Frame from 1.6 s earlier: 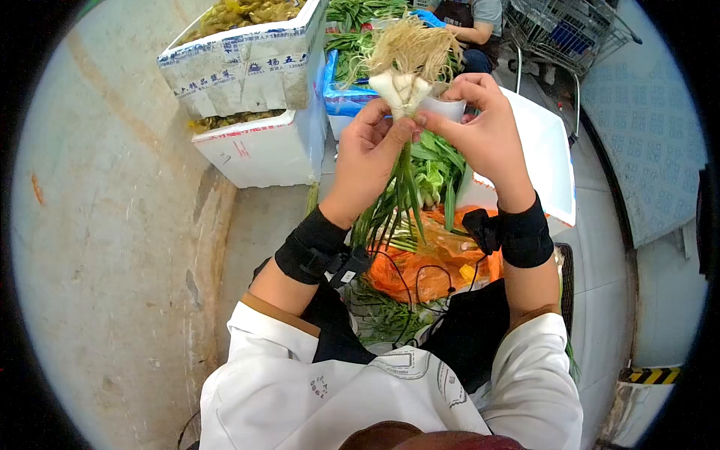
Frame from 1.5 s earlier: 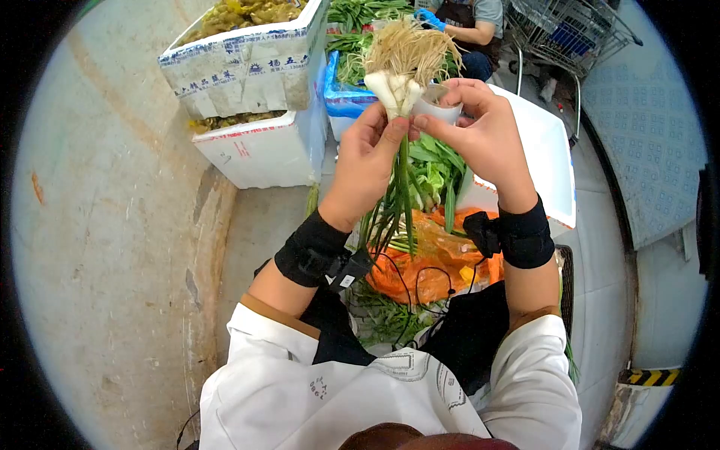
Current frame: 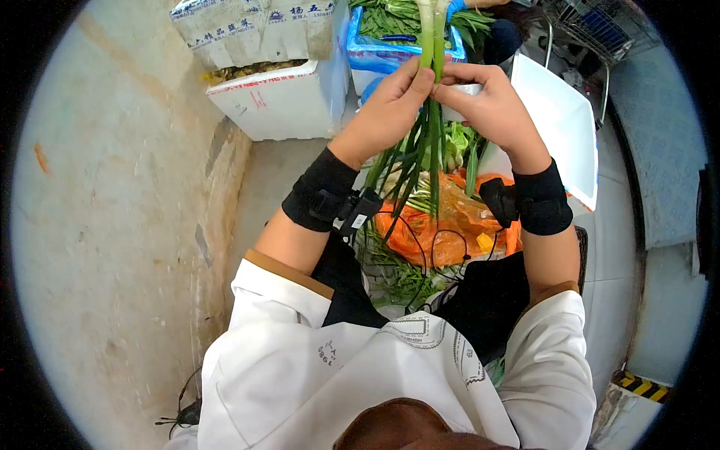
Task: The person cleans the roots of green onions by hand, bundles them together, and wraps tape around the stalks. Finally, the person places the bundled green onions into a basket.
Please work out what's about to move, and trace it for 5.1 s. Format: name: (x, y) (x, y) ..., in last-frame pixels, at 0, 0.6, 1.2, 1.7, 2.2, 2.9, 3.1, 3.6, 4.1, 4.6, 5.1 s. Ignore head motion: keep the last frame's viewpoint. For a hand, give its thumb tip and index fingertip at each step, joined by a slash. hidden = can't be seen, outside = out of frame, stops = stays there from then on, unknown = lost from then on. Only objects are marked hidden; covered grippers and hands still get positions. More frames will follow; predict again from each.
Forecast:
bunch of green onions: (432, 90) (403, 94) (407, 76) (410, 81) (415, 85) (410, 84) (412, 86) (405, 85) (400, 84) (383, 58) (381, 61)
roll of clear tape: (459, 99) (452, 103) (446, 107) (461, 78) (462, 70) (457, 65) (455, 63) (452, 65) (457, 78) (444, 47) (430, 58)
left hand: (432, 68)/(449, 56) (388, 49)/(391, 48) (418, 66)/(422, 53) (432, 74)/(424, 65) (447, 78)/(433, 68) (430, 74)/(423, 78) (431, 76)/(427, 78) (428, 74)/(424, 74) (422, 68)/(422, 70) (388, 33)/(386, 33) (388, 45)/(391, 32)
right hand: (431, 85)/(429, 80) (407, 123)/(420, 84) (414, 105)/(422, 79) (482, 47)/(454, 38) (475, 66)/(464, 35) unknown

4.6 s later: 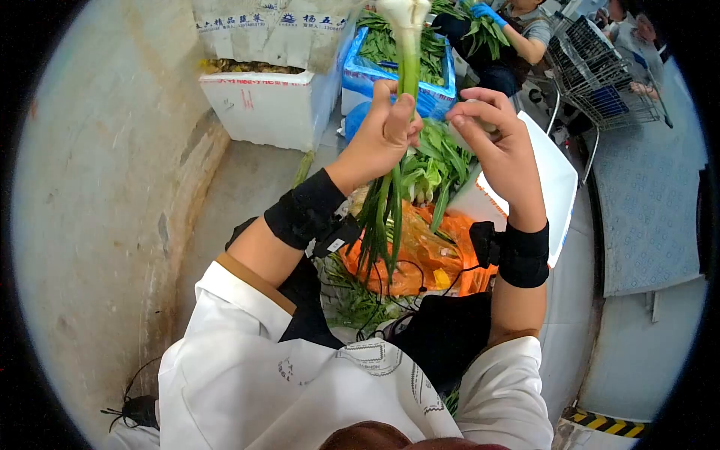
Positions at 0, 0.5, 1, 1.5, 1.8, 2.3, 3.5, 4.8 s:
bunch of green onions: (402, 118) (398, 121) (397, 117) (374, 95) (372, 95) (374, 87) (379, 80) (317, 68)
roll of clear tape: (469, 132) (454, 142) (436, 133) (404, 105) (400, 104) (409, 88) hidden hidden
left hand: (418, 96)/(410, 87) (413, 107)/(417, 91) (397, 95)/(418, 78) (375, 68)/(396, 55) (377, 77)/(392, 56) (380, 77)/(383, 47) (390, 82)/(387, 43) (328, 61)/(328, 36)
right hand: (457, 118)/(453, 111) (434, 125)/(431, 118) (406, 117)/(411, 109) (386, 96)/(386, 89) (382, 98)/(380, 90) (382, 79)/(387, 71) (399, 94)/(407, 94) (409, 103)/(418, 115)

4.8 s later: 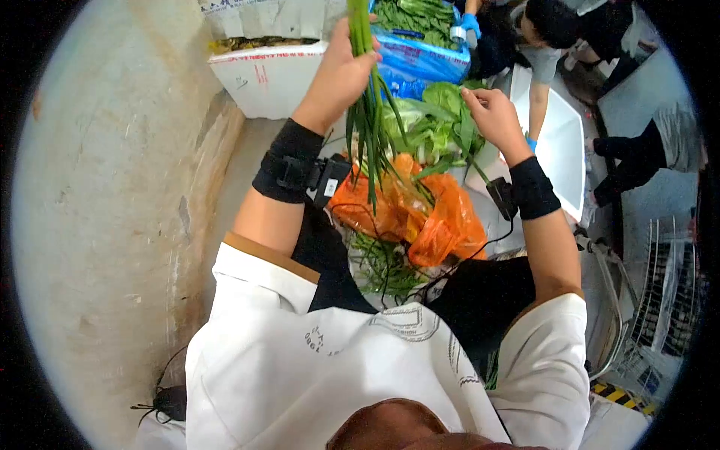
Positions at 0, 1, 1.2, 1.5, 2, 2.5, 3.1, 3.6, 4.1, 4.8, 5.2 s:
bunch of green onions: (363, 54) (421, 75) (430, 71) (441, 79) (432, 83) (439, 101) (455, 105) (469, 107) (478, 106) stops
roll of clear tape: hidden (488, 88) (492, 80) (496, 82) (504, 93) (499, 121) (497, 114) (508, 113) (516, 115) stops
left hand: (377, 46)/(372, 14) (441, 68)/(441, 54) (449, 62)/(455, 60) (462, 71)/(462, 83) (454, 69)/(448, 76) (408, 37)/(464, 55) (453, 100)/(466, 57) (467, 107)/(482, 75) (465, 95)/(476, 79) (459, 80)/(465, 80) (459, 75)/(462, 76)
right hand: (463, 88)/(470, 99) (498, 96)/(480, 45) (503, 89)/(488, 40) (494, 93)/(485, 47) (487, 87)/(482, 70) (479, 117)/(473, 104) (476, 101)/(483, 98) (487, 105)/(491, 88) (495, 104)/(493, 90) (489, 108)/(482, 81) (501, 103)/(490, 80)

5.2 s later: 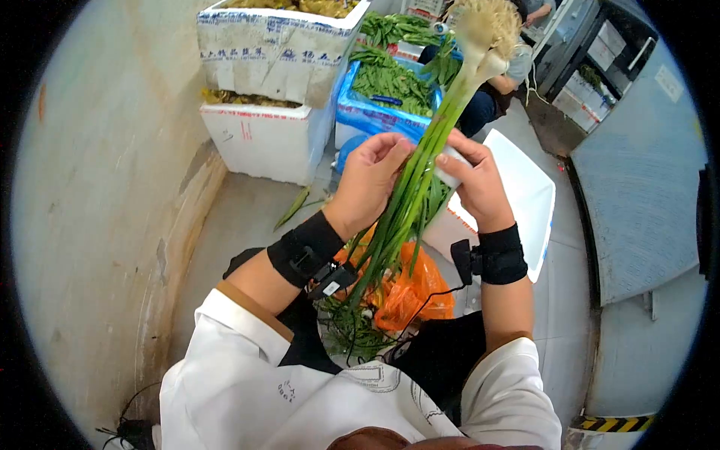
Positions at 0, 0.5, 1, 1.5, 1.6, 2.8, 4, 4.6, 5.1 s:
bunch of green onions: (423, 161) (419, 153) (419, 155) (425, 157) (423, 157) (433, 175) (430, 164) (427, 155) (432, 155)
roll of clear tape: (452, 165) (446, 161) (445, 161) (451, 162) (450, 164) (468, 163) (460, 158) (457, 156) (464, 151)
left hand: (407, 135)/(410, 137) (408, 136)/(415, 133) (407, 141)/(412, 139) (429, 163)/(432, 139) (429, 166)/(432, 141) (431, 177)/(443, 156) (435, 165)/(433, 142) (435, 166)/(434, 136) (435, 163)/(438, 139)
right hand: (441, 154)/(432, 137) (432, 152)/(425, 132) (429, 157)/(425, 134) (434, 155)/(431, 134) (433, 155)/(433, 134) (445, 171)/(445, 146) (442, 171)/(448, 136) (436, 160)/(446, 132) (445, 152)/(455, 129)

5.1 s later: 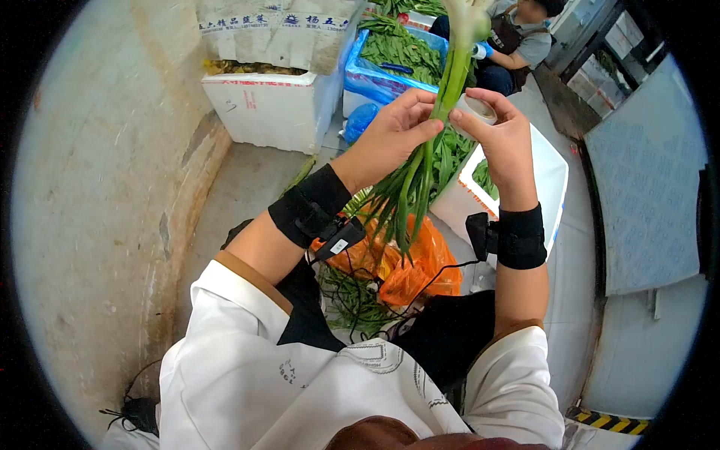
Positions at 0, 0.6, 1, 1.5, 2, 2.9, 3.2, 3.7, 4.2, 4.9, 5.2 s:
left hand: (442, 124)/(446, 100) (435, 115)/(437, 92) (442, 124)/(443, 92) (449, 127)/(452, 99) (437, 110)/(444, 89) (445, 125)/(453, 102) (444, 119)/(450, 95) (449, 117)/(453, 96) (439, 118)/(447, 96) (443, 126)/(439, 98) (452, 129)/(448, 91)
right hand: (454, 112)/(464, 92) (455, 123)/(459, 94) (449, 118)/(461, 96) (452, 116)/(463, 93) (452, 112)/(460, 89) (457, 123)/(468, 93) (457, 127)/(463, 97) (454, 119)/(466, 97) (466, 129)/(469, 93) (461, 126)/(466, 88) (458, 116)/(476, 85)

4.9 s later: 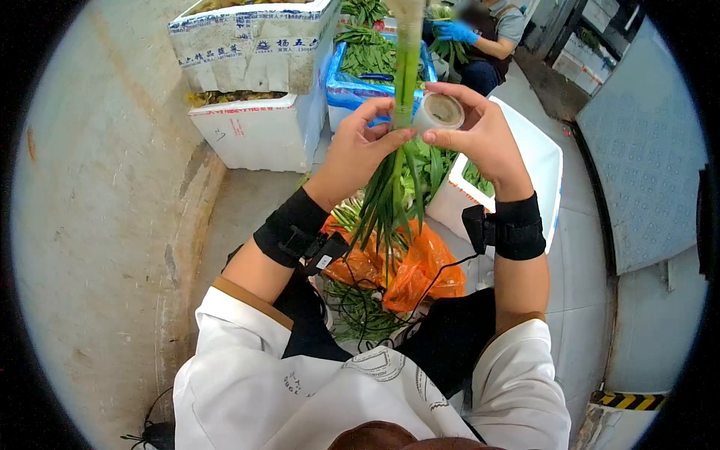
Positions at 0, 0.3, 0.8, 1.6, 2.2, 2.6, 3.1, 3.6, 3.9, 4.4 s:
left hand: (408, 132)/(403, 104) (417, 133)/(410, 96) (404, 130)/(401, 109) (407, 132)/(411, 109) (408, 131)/(415, 111) (413, 128)/(418, 103) (417, 132)/(418, 114) (406, 123)/(408, 98) (405, 121)/(406, 98) (407, 125)/(410, 104)

